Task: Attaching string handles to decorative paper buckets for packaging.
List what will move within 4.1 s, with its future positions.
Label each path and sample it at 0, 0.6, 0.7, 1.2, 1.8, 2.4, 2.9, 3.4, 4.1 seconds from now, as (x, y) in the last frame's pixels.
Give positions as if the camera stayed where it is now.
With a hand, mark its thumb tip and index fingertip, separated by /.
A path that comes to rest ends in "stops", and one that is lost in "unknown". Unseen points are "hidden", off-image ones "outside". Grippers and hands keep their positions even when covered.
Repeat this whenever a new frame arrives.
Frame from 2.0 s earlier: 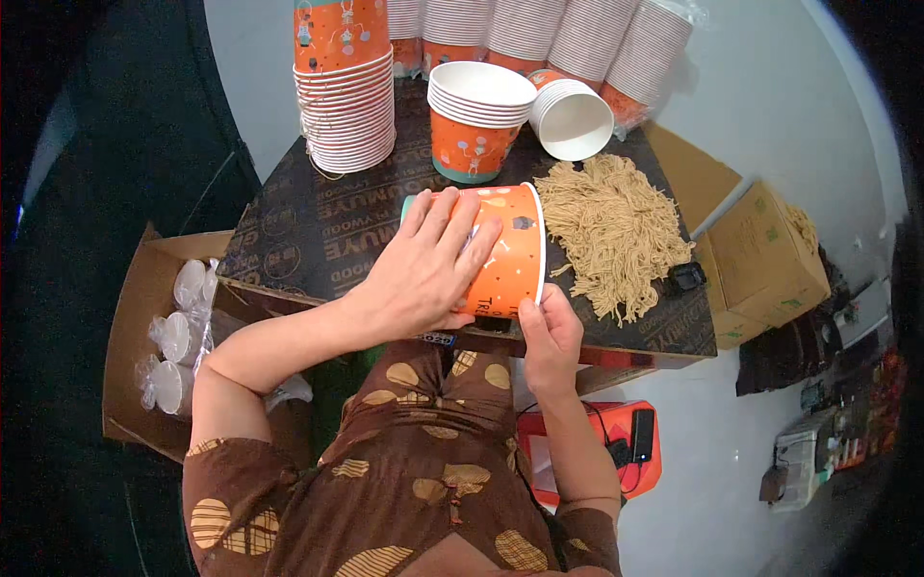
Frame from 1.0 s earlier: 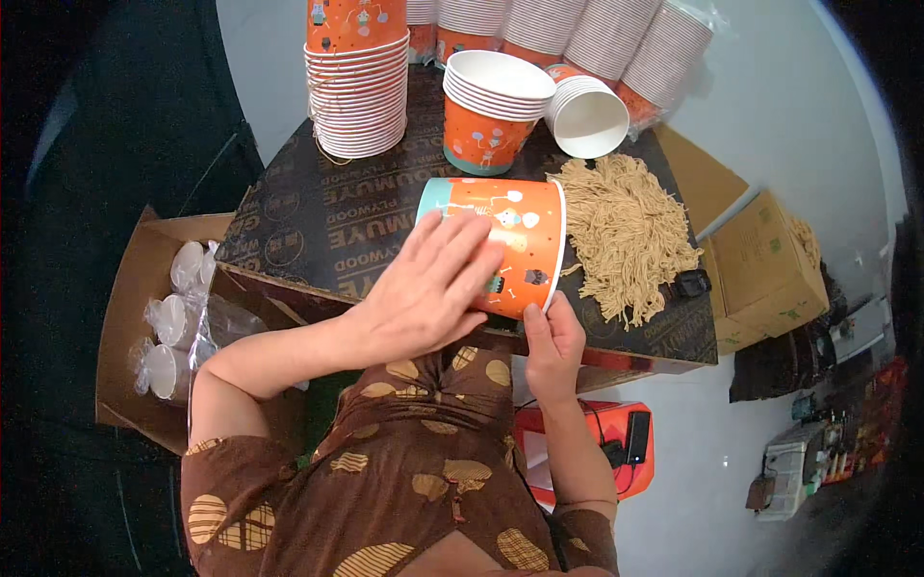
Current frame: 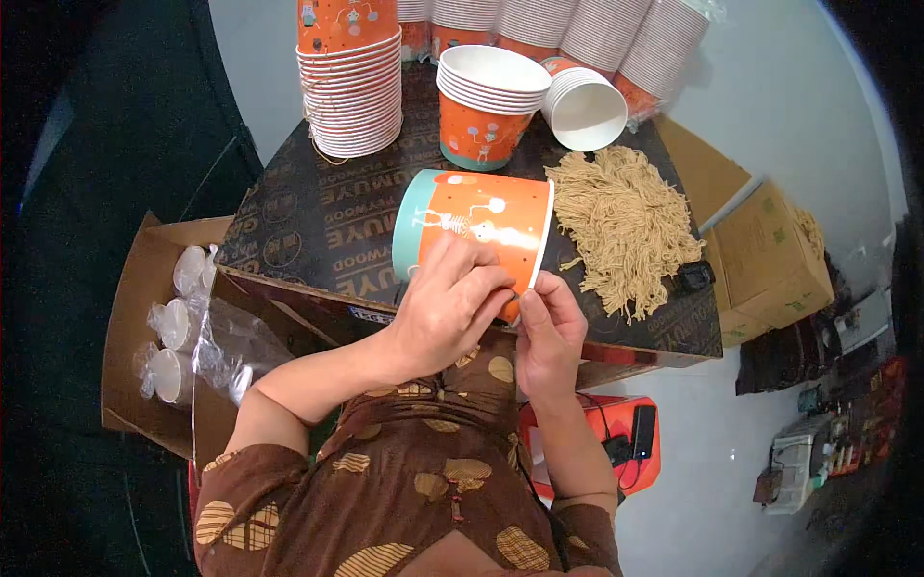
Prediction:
orange Halloween paper bucket: (474, 235) (495, 224) (495, 224) (511, 221) (528, 213) (518, 217) (509, 241) (520, 260) (498, 251)
left hand: (500, 295)/(504, 275) (493, 299)/(495, 283) (492, 298)/(492, 283) (335, 262)/(333, 260) (173, 279)/(174, 281) (163, 261)/(143, 243) (448, 267)/(437, 158) (503, 332)/(527, 202) (478, 322)/(505, 235)
right hand: (528, 294)/(517, 286) (507, 302)/(507, 299) (503, 302)/(504, 299) (541, 293)/(540, 293) (563, 286)/(560, 291) (549, 292)/(550, 295) (540, 318)/(539, 299) (582, 307)/(561, 297) (551, 293)/(540, 288)

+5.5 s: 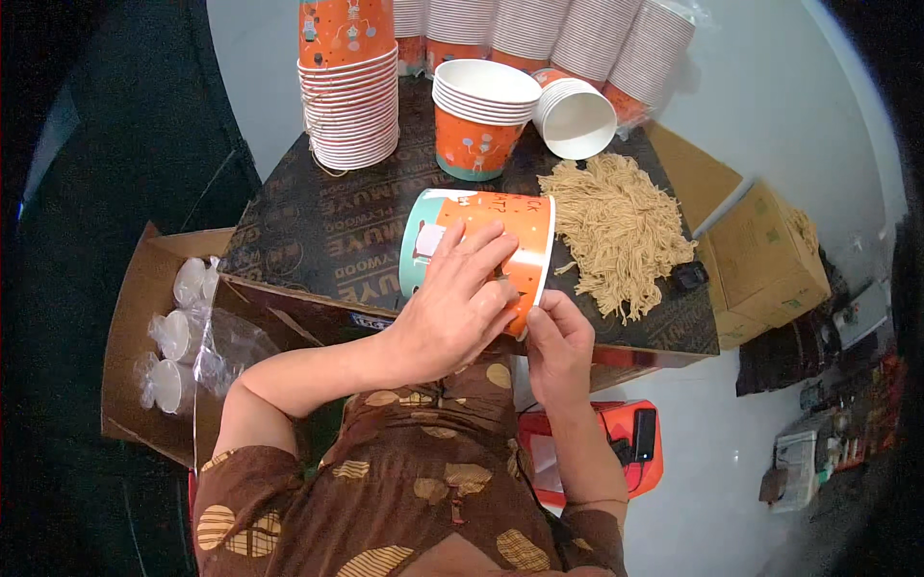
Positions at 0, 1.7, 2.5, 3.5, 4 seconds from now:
orange Halloween paper bucket: (479, 255) (475, 230) (512, 239) (522, 230) (520, 224)
left hand: (505, 316)/(507, 290) (160, 288)/(153, 288) (429, 312)/(457, 255) (499, 277)/(494, 262) (496, 274)/(509, 234)
right hand: (531, 310)/(521, 304) (507, 307)/(512, 298) (536, 322)/(533, 306) (651, 294)/(652, 292) (623, 331)/(623, 334)

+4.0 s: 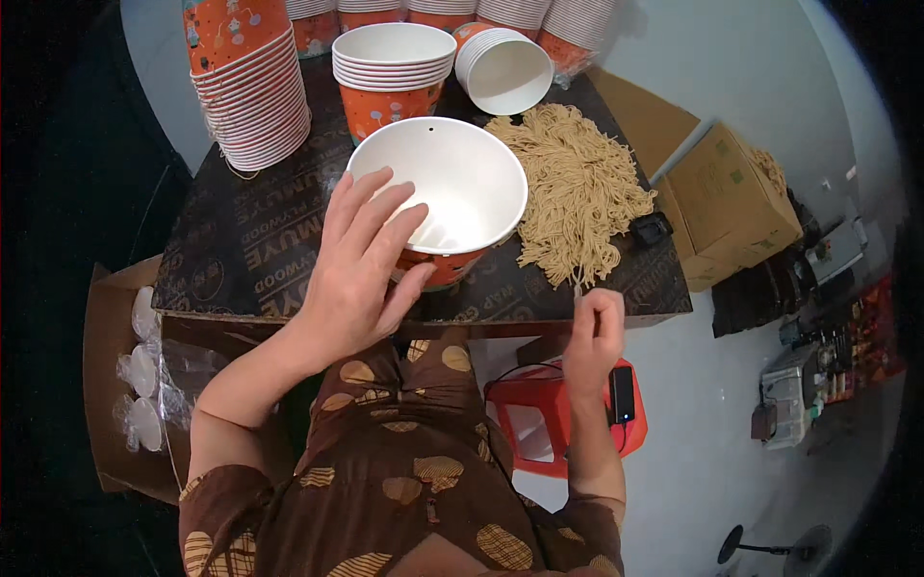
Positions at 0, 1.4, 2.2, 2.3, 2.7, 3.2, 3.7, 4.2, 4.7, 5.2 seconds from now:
orange Halloween paper bucket: (437, 201) (435, 206) (425, 214) (426, 215) (424, 216) (419, 204) (410, 227) (416, 226) (432, 214) (460, 213)
piece of tan string: (577, 286) (531, 319) (478, 295) (479, 292) (474, 287) (473, 271) (465, 288) (518, 292) (474, 310) (482, 292)
left hand: (416, 265)/(419, 218) (406, 323)/(411, 325) (408, 268)/(396, 256) (408, 270)/(397, 258) (408, 275)/(396, 264) (414, 301)/(403, 300) (424, 321)/(431, 305) (463, 288)/(454, 294) (460, 271)/(456, 269) (467, 286)/(460, 285)
right hand: (581, 302)/(581, 306) (468, 371)/(472, 366) (478, 314)/(488, 325) (477, 312)/(487, 323) (473, 303)/(485, 314) (469, 284)/(462, 300) (464, 297)/(460, 320) (468, 300)/(460, 316) (472, 331)/(479, 326) (493, 303)/(492, 288)

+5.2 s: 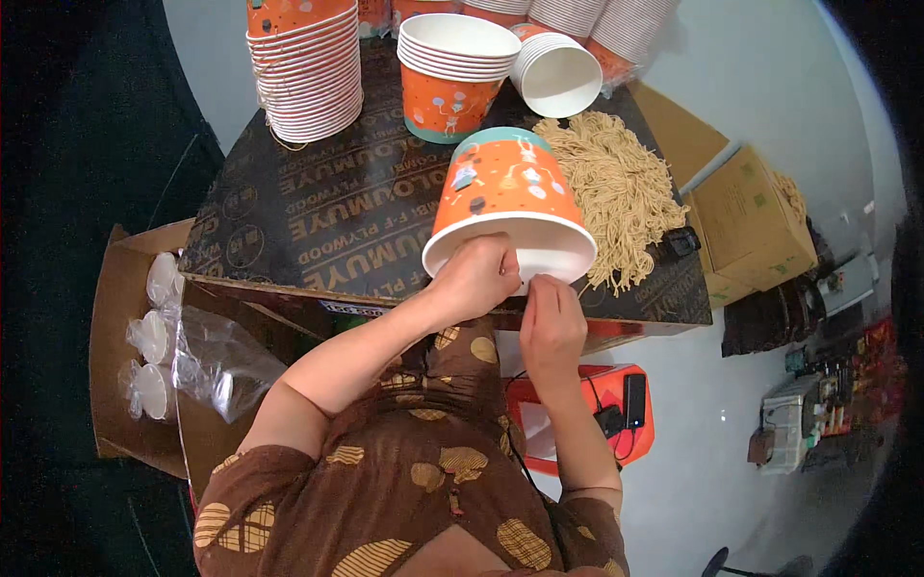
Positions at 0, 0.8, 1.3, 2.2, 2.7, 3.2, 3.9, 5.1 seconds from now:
orange Halloween paper bucket: (507, 206) (496, 202) (503, 205) (503, 206) (503, 204) (508, 206) (496, 203) (482, 199)
piece of tan string: (524, 284) (519, 279) (527, 275) (510, 253) (534, 274) (532, 267) (507, 279) (496, 289)
left hand: (509, 277)/(502, 275) (512, 272)/(506, 277) (514, 275)/(506, 280) (523, 269)/(518, 280) (516, 256)/(513, 280) (520, 260)/(514, 284) (503, 261)/(508, 270) (478, 278)/(497, 265)
right hand: (533, 295)/(536, 281) (531, 290)/(528, 283) (537, 292)/(534, 279) (533, 251)/(522, 237) (543, 295)/(545, 290) (527, 287)/(530, 285) (502, 296)/(509, 299) (477, 300)/(489, 300)

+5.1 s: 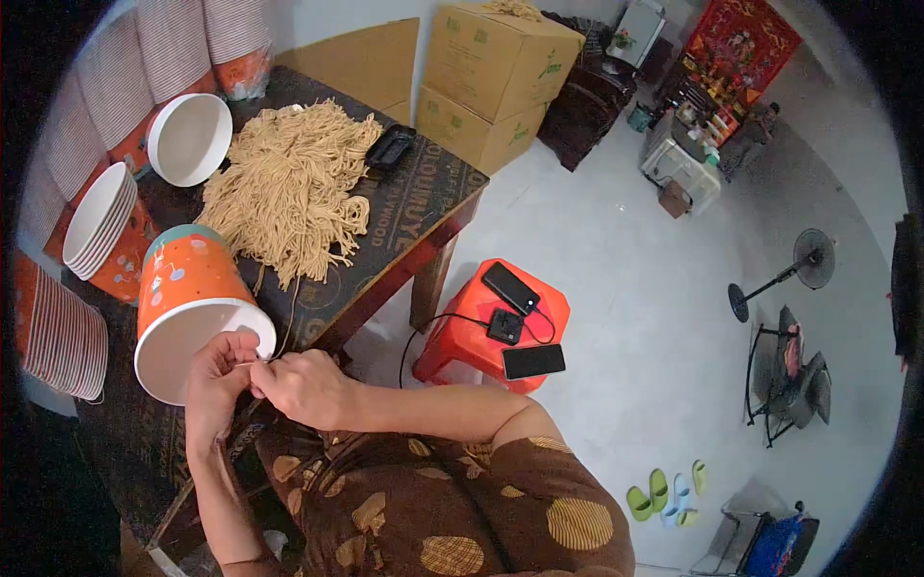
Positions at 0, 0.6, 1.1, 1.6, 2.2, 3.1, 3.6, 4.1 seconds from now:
orange Halloween paper bucket: (198, 310) (204, 305) (211, 297) (218, 285) (209, 303) stops
piece of tan string: (269, 359) (254, 353) (263, 345) (266, 343) (270, 340) (278, 338) (284, 366) (291, 363)
left hand: (252, 365)/(254, 341) (256, 360)/(256, 340) (265, 355)/(264, 340) (271, 355)/(262, 342) (265, 345)/(256, 341) (272, 336)/(265, 333) stops
right hand: (264, 382)/(270, 375) (270, 367)/(273, 345) (278, 358)/(278, 347) (283, 350)/(288, 344) (282, 343)/(274, 338) (281, 341)/(273, 323) (290, 375)/(292, 373) (280, 328)/(269, 311)

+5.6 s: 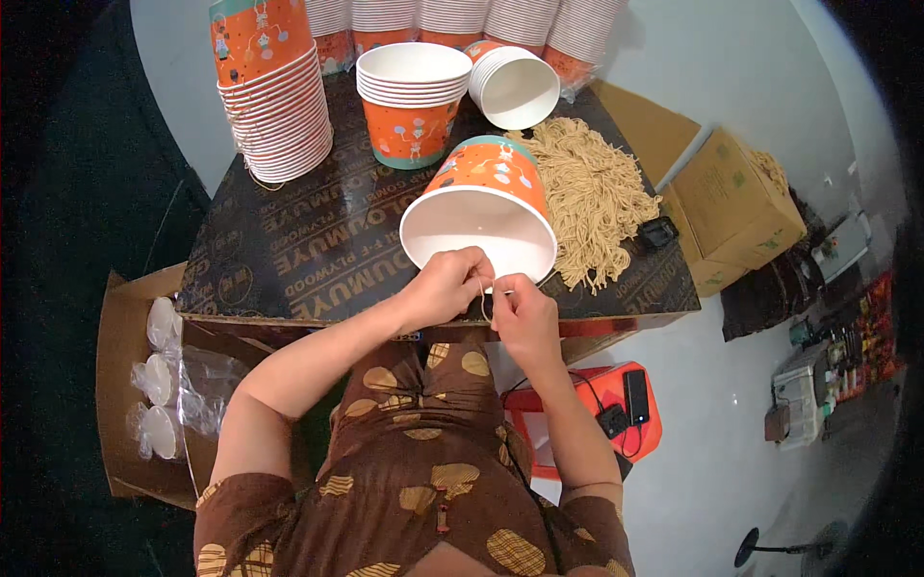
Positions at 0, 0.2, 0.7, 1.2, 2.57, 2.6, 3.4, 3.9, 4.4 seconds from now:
orange Halloween paper bucket: (482, 211) (477, 210) (440, 230) (443, 219) stops
piece of tan string: (484, 306) (478, 308) (480, 314) (480, 304) (481, 303) (481, 303) (480, 296) (479, 285) (488, 285)
left hand: (486, 280)/(484, 279) (481, 288)/(483, 281) (472, 297)/(474, 293) (480, 279)/(477, 286) stops
right hand: (493, 293)/(499, 289) (491, 293)/(496, 288) (489, 311)/(493, 301) (493, 294)/(494, 288) stops

